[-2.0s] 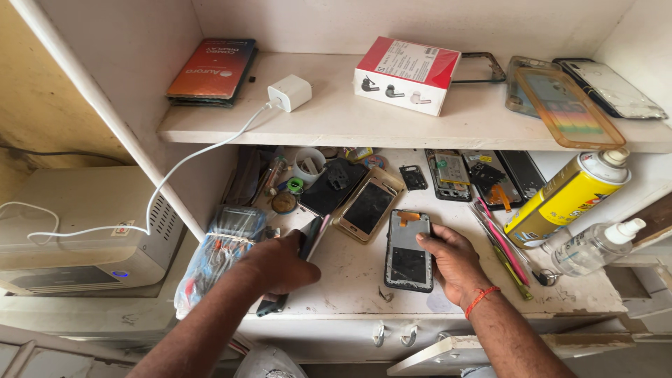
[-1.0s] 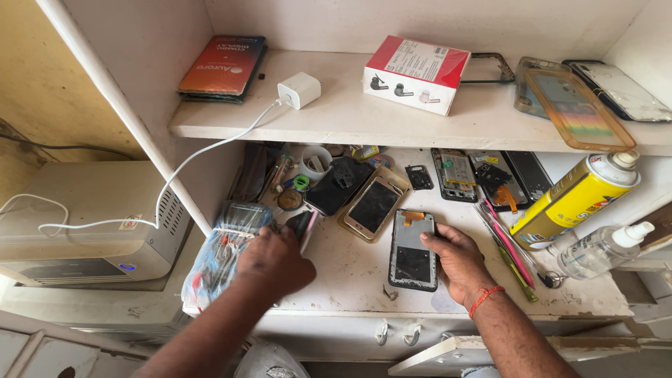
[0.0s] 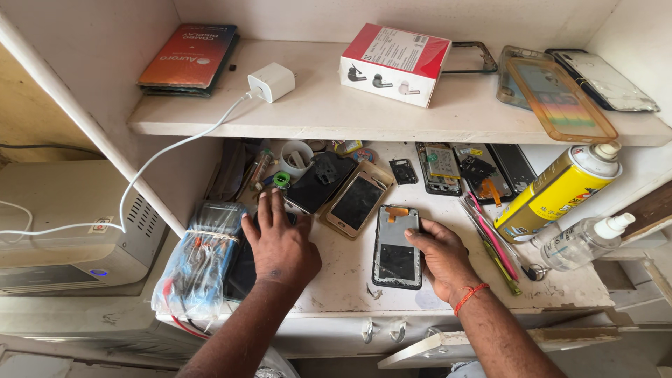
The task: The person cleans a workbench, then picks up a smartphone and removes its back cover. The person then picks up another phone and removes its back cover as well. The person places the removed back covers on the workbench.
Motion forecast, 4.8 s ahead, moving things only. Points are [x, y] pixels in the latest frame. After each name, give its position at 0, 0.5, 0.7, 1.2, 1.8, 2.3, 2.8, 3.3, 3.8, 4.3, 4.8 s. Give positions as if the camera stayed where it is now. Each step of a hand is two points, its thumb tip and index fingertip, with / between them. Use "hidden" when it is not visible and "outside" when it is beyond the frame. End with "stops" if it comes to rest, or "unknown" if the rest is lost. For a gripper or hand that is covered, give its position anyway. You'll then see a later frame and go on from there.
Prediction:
opened smartphone with grey frame and orange flex cable: [397, 247] [399, 246] [399, 245] [399, 243] [400, 245] [402, 245] [401, 247] [395, 254] [356, 227] [341, 217] [355, 218]
left hand: [302, 244]/[303, 214] [302, 238]/[301, 218] [308, 223]/[297, 212] [314, 221]/[304, 208] [308, 223]/[302, 206] [312, 231]/[308, 216] [317, 241]/[319, 225] [343, 286]/[341, 271] [351, 219]/[353, 227] [336, 211]/[340, 220] [355, 217]/[357, 224]
right hand: [409, 234]/[407, 225] [409, 231]/[406, 223] [410, 232]/[407, 224] [408, 229]/[405, 220] [411, 232]/[409, 223] [413, 231]/[410, 222] [411, 233]/[408, 224] [403, 240]/[402, 228] [387, 206]/[384, 196] [340, 331]/[338, 292] [398, 283]/[394, 278]

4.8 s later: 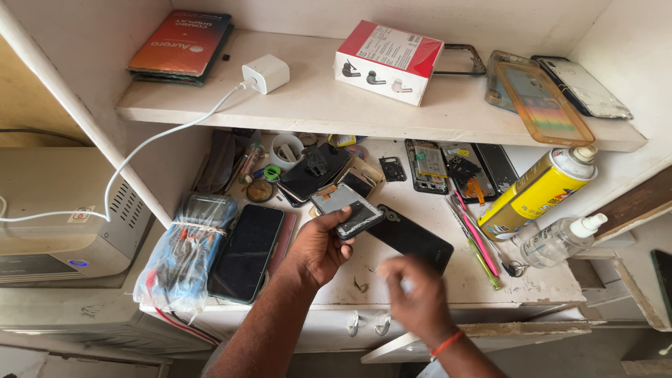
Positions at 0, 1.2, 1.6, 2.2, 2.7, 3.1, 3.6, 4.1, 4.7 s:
opened smartphone with grey frame and orange flex cable: [346, 210] [348, 225] [351, 224] [350, 222] [353, 221] [354, 222] [351, 220] [343, 215] [347, 215]
small metal ejector pin: hidden [384, 267] [387, 254] [383, 254] [386, 254] [384, 257] [378, 260] [387, 264] [389, 255]
left hand: [347, 208]/[348, 216] [370, 233]/[367, 239] [371, 234]/[368, 238] [372, 236]/[366, 238] [377, 239]/[368, 234] [377, 240]/[370, 239] [375, 239]/[370, 240] [365, 230]/[358, 228] [372, 233]/[364, 230]
right hand: [386, 272]/[383, 267] [391, 268]/[392, 263] [391, 269]/[389, 256] [390, 270]/[386, 257] [395, 266]/[391, 254] [391, 265]/[390, 256] [386, 261]/[384, 259] [394, 270]/[391, 278] [391, 256]/[388, 254]

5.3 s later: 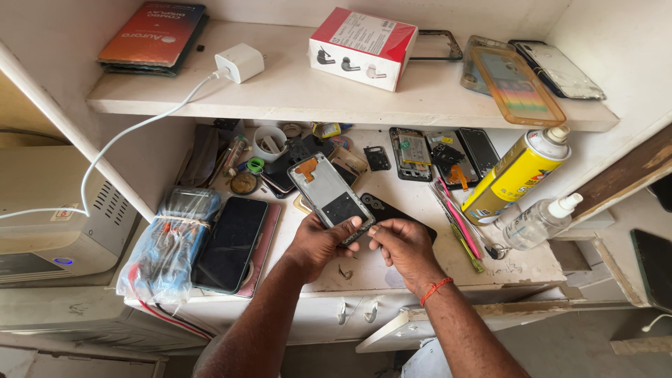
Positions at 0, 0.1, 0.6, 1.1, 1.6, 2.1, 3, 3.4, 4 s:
opened smartphone with grey frame and orange flex cable: [331, 197] [331, 196] [328, 197] [328, 199] [314, 198] [316, 199] [347, 208] [356, 206] [363, 205]
left hand: [357, 221]/[352, 219] [358, 221]/[353, 218] [357, 223]/[354, 222] [356, 221]/[352, 220] [341, 210]/[340, 214] [341, 209]/[340, 212] [350, 226]/[354, 234] [343, 214]/[345, 228] [350, 211]/[326, 197]
right hand: [373, 231]/[372, 235] [373, 230]/[373, 234] [374, 227]/[374, 234] [376, 228]/[376, 237] [378, 232]/[378, 240] [373, 228]/[377, 216] [370, 233]/[369, 231] [378, 229]/[372, 227] [397, 217]/[386, 221]

